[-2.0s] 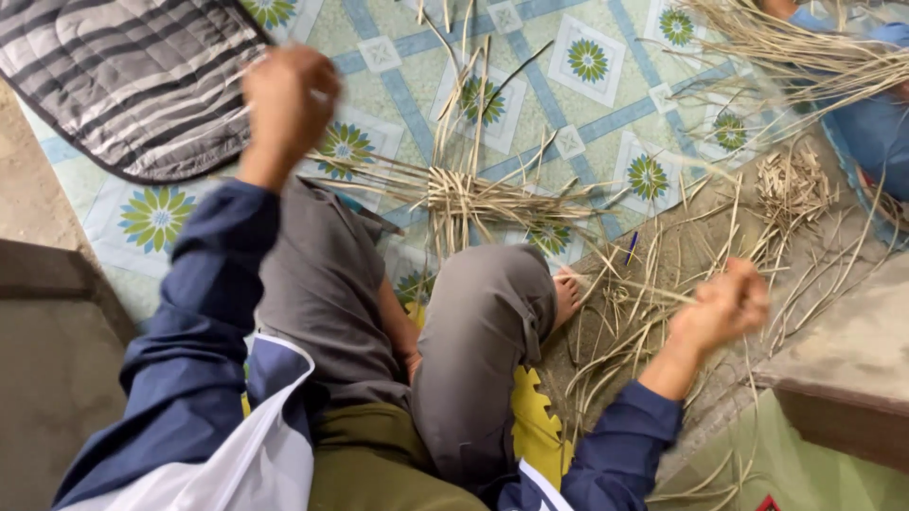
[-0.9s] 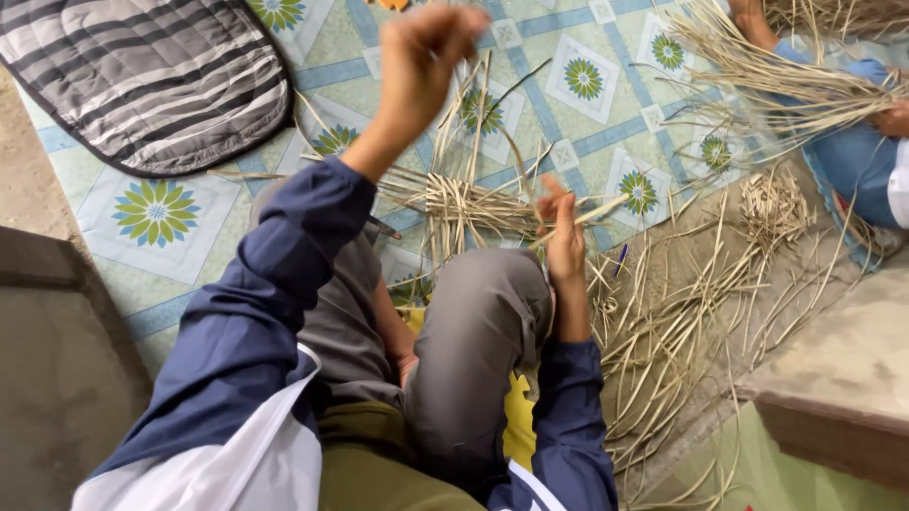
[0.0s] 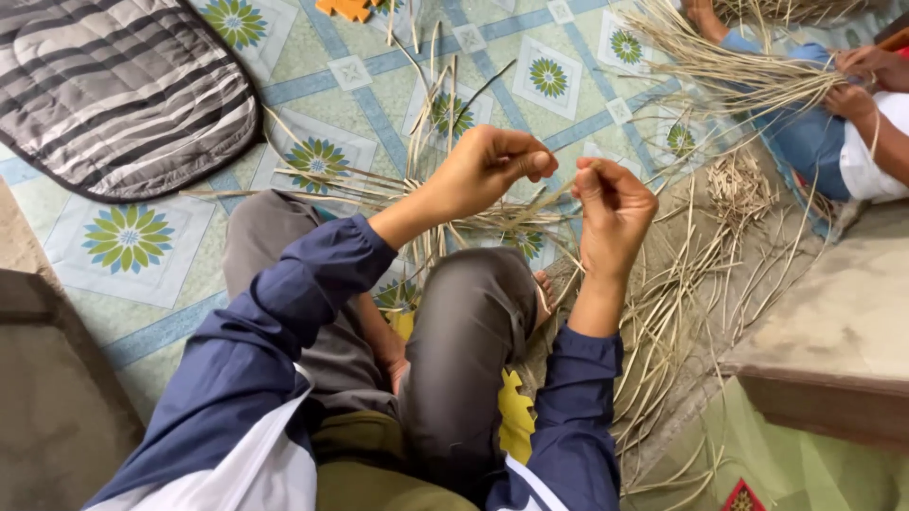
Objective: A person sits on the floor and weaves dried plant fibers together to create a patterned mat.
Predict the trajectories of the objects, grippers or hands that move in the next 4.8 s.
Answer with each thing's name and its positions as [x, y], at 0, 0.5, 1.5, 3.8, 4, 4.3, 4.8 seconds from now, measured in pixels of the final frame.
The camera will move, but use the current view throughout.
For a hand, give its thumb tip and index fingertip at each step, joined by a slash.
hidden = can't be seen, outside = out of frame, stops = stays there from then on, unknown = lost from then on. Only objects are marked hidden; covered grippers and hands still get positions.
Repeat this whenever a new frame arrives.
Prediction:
long dried fiber strip: [564, 186] [560, 164] [547, 199] [622, 255] [644, 275] [590, 230] [584, 228]
knife with teal handle: [324, 214] [324, 214] [324, 214] [324, 214] [324, 214] [324, 214] [344, 225]
left hand: [548, 155]/[554, 170] [550, 164]/[553, 175] [542, 206]/[530, 210] [322, 132]/[328, 130] [399, 135]/[407, 122] [554, 197]/[573, 190] [347, 210]/[349, 210]
right hand: [581, 170]/[586, 163] [568, 162]/[570, 159] [529, 198]/[535, 215] unknown

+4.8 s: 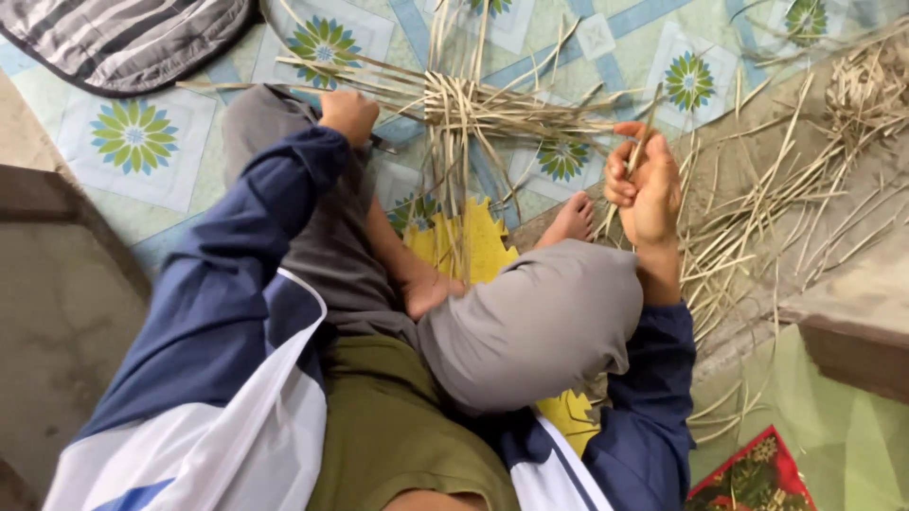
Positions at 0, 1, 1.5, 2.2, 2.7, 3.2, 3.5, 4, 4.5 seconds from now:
long dried fiber strip: [638, 149] [652, 124] [619, 139] [637, 134] [593, 152] [690, 142] [654, 130] [571, 121] [721, 180]
knife with teal handle: [355, 131] [542, 110] [604, 118] [597, 150] [597, 131] [379, 140] [332, 121] [332, 121] hidden
left hand: [364, 111]/[368, 111] [505, 140]/[535, 95] [576, 152]/[583, 118] [563, 171]/[569, 145] [570, 151]/[574, 114] [378, 129]/[375, 137] [515, 160]/[526, 130] [376, 71]/[376, 94] [50, 51]/[50, 41]
right hand: [657, 136]/[618, 131] [647, 136]/[634, 137] [618, 145]/[592, 145] [647, 147]/[613, 153] [608, 156]/[587, 172] [674, 158]/[650, 157] [630, 127]/[598, 139] [820, 164]/[808, 165] [787, 168]/[759, 166]

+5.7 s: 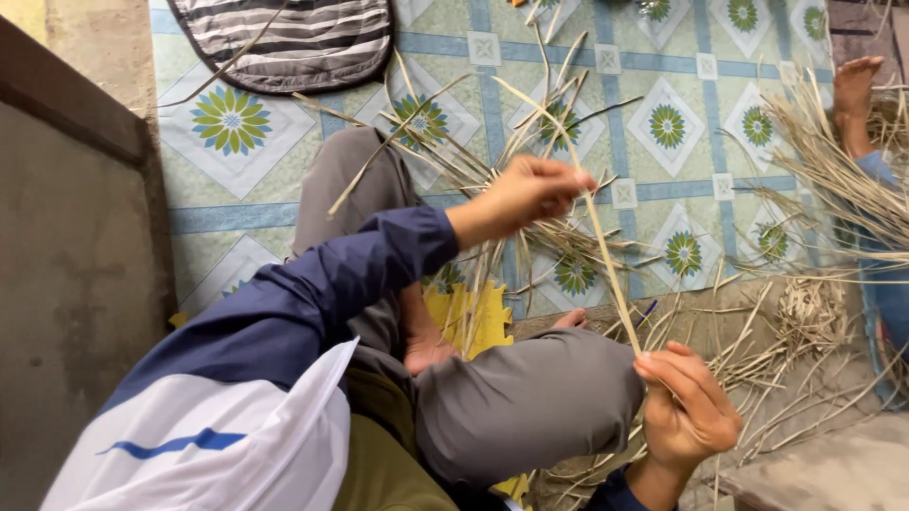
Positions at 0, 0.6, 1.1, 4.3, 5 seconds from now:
long dried fiber strip: [608, 263] [582, 249] [486, 297] [724, 296] [644, 207]
left hand: [587, 179]/[595, 188] [430, 42]/[437, 50] [415, 43]/[419, 40] [533, 246]/[545, 247] [512, 179]/[516, 168]
right hand: [647, 360]/[648, 363] [760, 490]/[782, 505] unknown

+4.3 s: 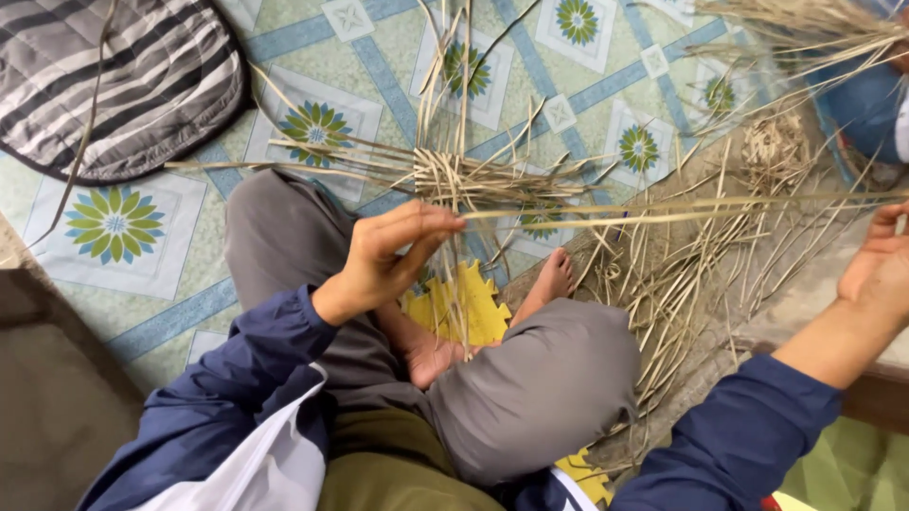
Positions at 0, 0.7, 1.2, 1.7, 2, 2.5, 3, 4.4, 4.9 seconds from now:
long dried fiber strip: [668, 214] [559, 132] [465, 133] [438, 144] [437, 149] [437, 145] [509, 141] [432, 170] [438, 164]
left hand: [454, 234]/[466, 230] [411, 155]/[409, 142] [424, 141]/[418, 127] [438, 147]/[438, 141] [434, 147]/[434, 149] [440, 142]/[430, 138] [427, 142]/[430, 148] [425, 157]/[426, 165] [425, 162]/[422, 166]

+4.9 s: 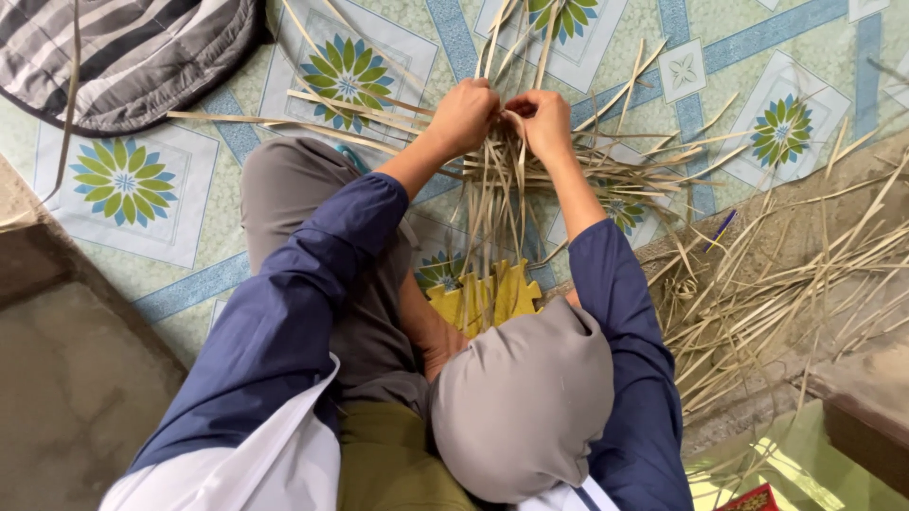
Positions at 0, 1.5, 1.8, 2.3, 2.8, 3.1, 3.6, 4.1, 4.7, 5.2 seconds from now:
long dried fiber strip: [508, 119] [504, 121] [518, 107] [506, 116] [508, 100] [506, 82] [508, 109] [515, 99] [517, 112] [534, 40]
left hand: [493, 112]/[489, 116] [499, 107]/[485, 113] [501, 115]/[490, 106] [492, 116]/[489, 119] [493, 121]/[489, 117] [489, 113]/[491, 112] [507, 119]/[504, 113] [513, 111]/[503, 107] [507, 149]/[512, 135] [495, 156]/[515, 130]
right hand: [501, 109]/[505, 104] [502, 138]/[496, 130] [513, 136]/[507, 124] [503, 126]/[503, 117] [512, 85]/[507, 81] [515, 67]/[518, 76] [515, 123]/[517, 105] [520, 109]/[516, 100] [519, 106]/[522, 102] [532, 27]/[528, 34]

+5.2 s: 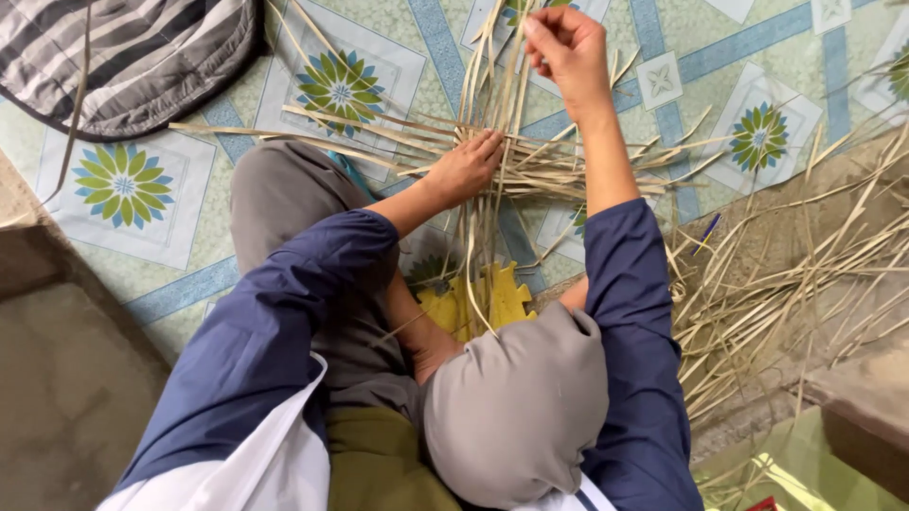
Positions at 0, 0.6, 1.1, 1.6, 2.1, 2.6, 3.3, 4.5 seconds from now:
long dried fiber strip: [520, 57] [507, 109] [511, 133] [507, 138] [518, 134] [511, 134] [510, 121] [511, 143]
left hand: [488, 168]/[506, 144] [493, 148]/[501, 131] [505, 139]/[506, 137] [505, 139]/[503, 131] [504, 151]/[502, 153] [499, 168]/[499, 162] [505, 149]/[507, 144] [506, 164]/[508, 161]
right hand: [518, 46]/[514, 51] [510, 105]/[511, 110] [511, 149]/[515, 131] [508, 143]/[508, 132] [509, 129]/[515, 123] [508, 125]/[511, 128] [518, 114]/[518, 125] [510, 140]/[513, 136]

